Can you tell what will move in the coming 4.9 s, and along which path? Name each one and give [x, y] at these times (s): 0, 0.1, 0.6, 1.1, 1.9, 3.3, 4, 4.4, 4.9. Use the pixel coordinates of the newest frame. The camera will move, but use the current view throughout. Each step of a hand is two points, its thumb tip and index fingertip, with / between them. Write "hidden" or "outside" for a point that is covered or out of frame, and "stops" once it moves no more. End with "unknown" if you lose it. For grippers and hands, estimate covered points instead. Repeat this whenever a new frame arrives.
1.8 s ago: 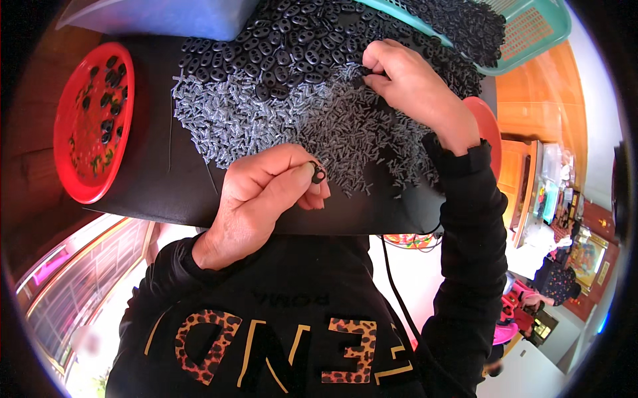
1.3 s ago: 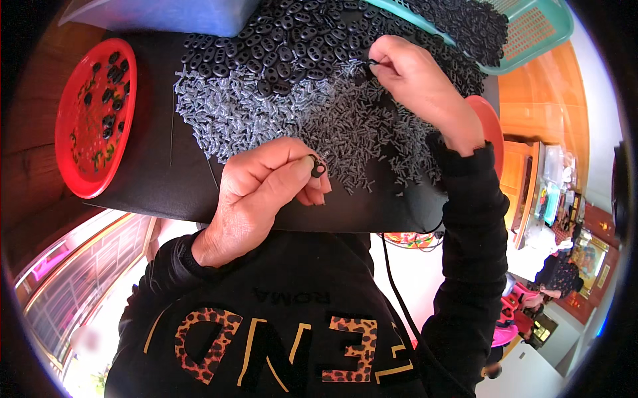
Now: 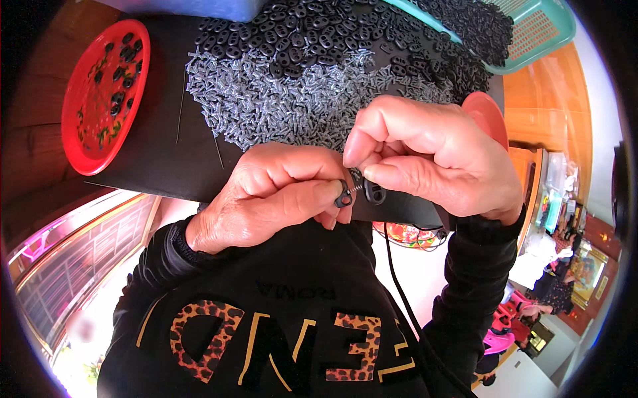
black cord lock plunger with spring: [344, 197] [343, 197] [343, 194] [344, 186] [344, 172] [337, 151] [337, 147] hidden hidden
black oval cord lock housing: [375, 191] [374, 190] [371, 186] [366, 178] [356, 164] [350, 151] [349, 143] [344, 148] [341, 140]
left hand: [335, 188]/[342, 206] [333, 188]/[341, 206] [333, 189]/[343, 204] [333, 179]/[343, 197] [331, 165]/[347, 175] [318, 137]/[342, 144] [323, 138]/[341, 150] [328, 145]/[333, 160] [321, 135]/[330, 149]
right hand: [373, 180]/[362, 160] [371, 183]/[360, 159] [367, 177]/[356, 158] [360, 166]/[353, 148] [343, 146]/[351, 141] [357, 170]/[350, 131] [350, 154]/[346, 120] [356, 145]/[345, 125] [337, 158]/[337, 116]

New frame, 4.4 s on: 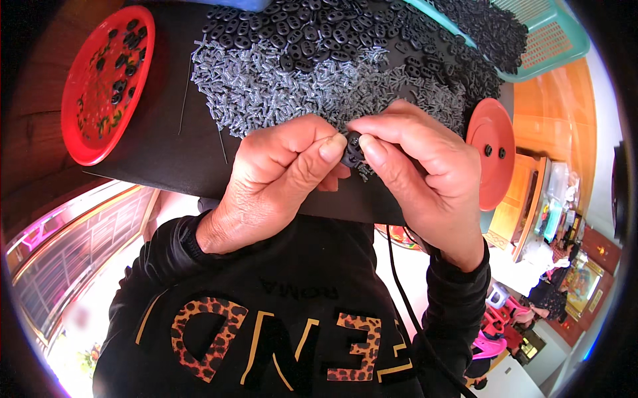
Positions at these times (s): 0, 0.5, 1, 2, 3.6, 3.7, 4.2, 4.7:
black oval cord lock housing: [354, 148] [351, 140] [353, 152] [363, 147] [353, 146] [390, 137] [485, 121] [485, 121]
left hand: [341, 147]/[344, 161] [333, 135]/[341, 150] [339, 121]/[352, 144] [346, 125]/[359, 134] [345, 134]/[355, 145] [348, 142]/[367, 147] [351, 147]/[363, 159] [340, 135]/[353, 151]
right hand: [369, 148]/[360, 126] [349, 160]/[352, 117] [358, 165]/[356, 125] [358, 155]/[363, 118] [374, 148]/[378, 147] [395, 161]/[398, 162] [500, 125]/[499, 125] [443, 60]/[445, 58]

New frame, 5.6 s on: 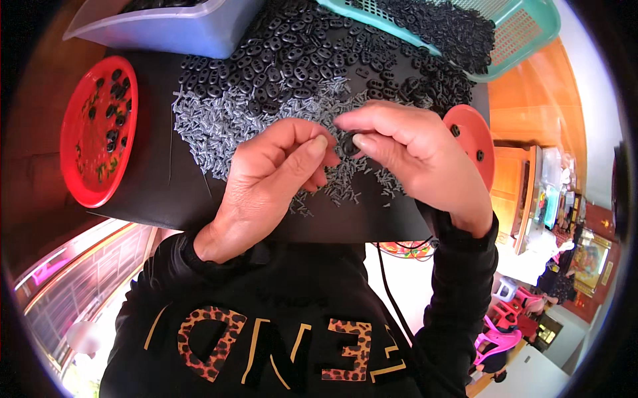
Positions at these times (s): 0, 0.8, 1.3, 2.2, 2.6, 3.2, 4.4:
black cord lock plunger: [350, 144] [304, 154] [304, 151] [316, 157] [311, 179] hidden [299, 177]
left hand: [317, 139]/[329, 140] [292, 146]/[304, 152] [291, 138]/[310, 157] [302, 165]/[316, 173] [301, 169]/[312, 185] [292, 165]/[301, 185] [294, 180]/[296, 195]
right hand: [362, 140]/[342, 120] [383, 100]/[381, 93] [315, 163]/[310, 136] [321, 164]/[327, 155] [316, 175]/[329, 169] [306, 183]/[320, 183] [387, 112]/[388, 108]

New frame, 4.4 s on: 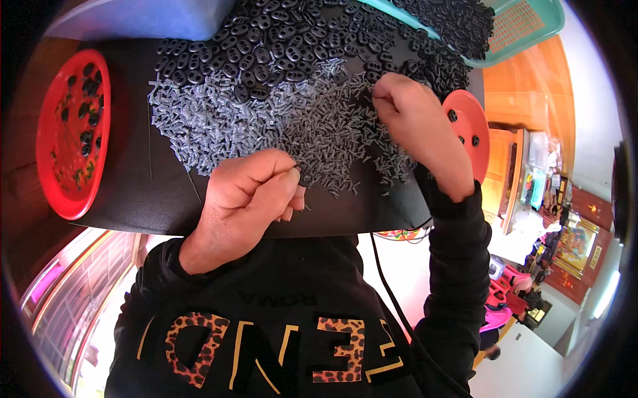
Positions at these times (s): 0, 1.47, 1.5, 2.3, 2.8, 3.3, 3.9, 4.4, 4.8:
black cord lock plunger: [297, 171] [306, 181] [306, 181] [315, 175] [320, 171] [306, 164] [321, 187] [315, 191] [317, 202]
small metal spring: hidden [312, 176] [313, 176] [323, 166] [329, 161] [314, 151] [329, 175] [323, 176] [328, 191]
black oval cord lock housing: hidden hidden hidden hidden [361, 51] [356, 70] [353, 159] [328, 177] [350, 178]
left hand: [292, 174]/[295, 191] [292, 190]/[312, 196] [293, 190]/[313, 197] [318, 192]/[322, 200] [301, 172]/[320, 183] [285, 159]/[302, 177] [298, 179]/[316, 196] [287, 177]/[310, 195] [296, 189]/[307, 215]
right hand: [387, 97]/[387, 93] [319, 171]/[323, 170] [319, 172]/[325, 172] [333, 186]/[346, 191] [368, 56]/[367, 47] [366, 64]/[354, 61] [363, 139]/[345, 131] [337, 183]/[323, 154] [358, 161]/[358, 173]

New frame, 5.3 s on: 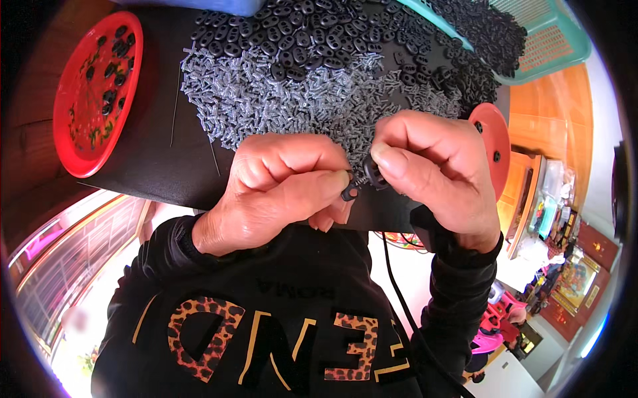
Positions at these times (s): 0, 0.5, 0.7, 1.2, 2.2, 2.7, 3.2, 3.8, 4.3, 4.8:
black cord lock plunger: [350, 190] [353, 172] hidden hidden hidden hidden hidden hidden hidden hidden
black oval cord lock housing: [375, 171] [360, 165] [352, 157] [353, 153] [350, 164] [449, 163] hidden hidden [491, 143] [491, 143]
left hand: [336, 176]/[335, 200] [339, 165]/[346, 188] [335, 154]/[348, 174] [323, 138]/[349, 154] [340, 151]/[359, 167] [346, 150]/[368, 163] [340, 147]/[360, 166] [319, 136]/[338, 159] [311, 118]/[326, 158] [323, 141]/[319, 193]
right hand: [380, 157]/[386, 171] [364, 155]/[375, 160] [351, 154]/[362, 150] [353, 176]/[356, 135] [356, 175]/[363, 154] [443, 170]/[457, 159] [487, 118]/[486, 109] [401, 56]/[412, 55] [334, 143]/[344, 134] [344, 179]/[359, 178]

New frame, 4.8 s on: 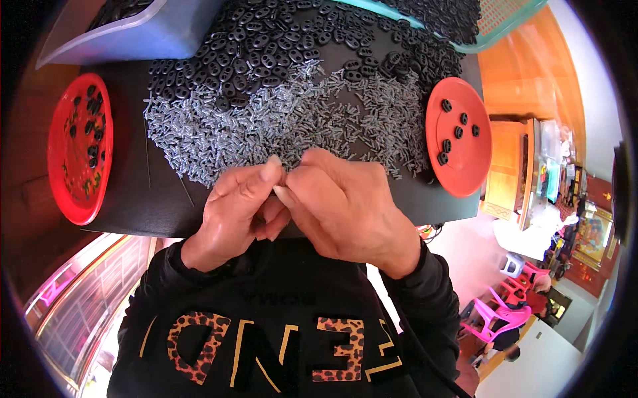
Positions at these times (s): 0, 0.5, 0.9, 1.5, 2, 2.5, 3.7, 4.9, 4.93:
black cord lock plunger: hidden [295, 183] [284, 182] [273, 173] [276, 174] [279, 187] [273, 180] [279, 158] [279, 158]
left hand: [264, 159]/[273, 206] [294, 190]/[289, 201] [278, 187]/[283, 200] [269, 178]/[276, 191] [265, 177]/[279, 189] [268, 192]/[278, 205] [273, 186]/[283, 199] [271, 164]/[281, 181] [271, 164]/[281, 181]
right hand: [288, 190]/[298, 187] [317, 176]/[318, 171] [347, 102]/[352, 100] [349, 87]/[354, 83] [312, 135]/[306, 128] [268, 163]/[275, 172] [270, 167]/[289, 181] [347, 55]/[346, 43] [346, 57]/[346, 45]

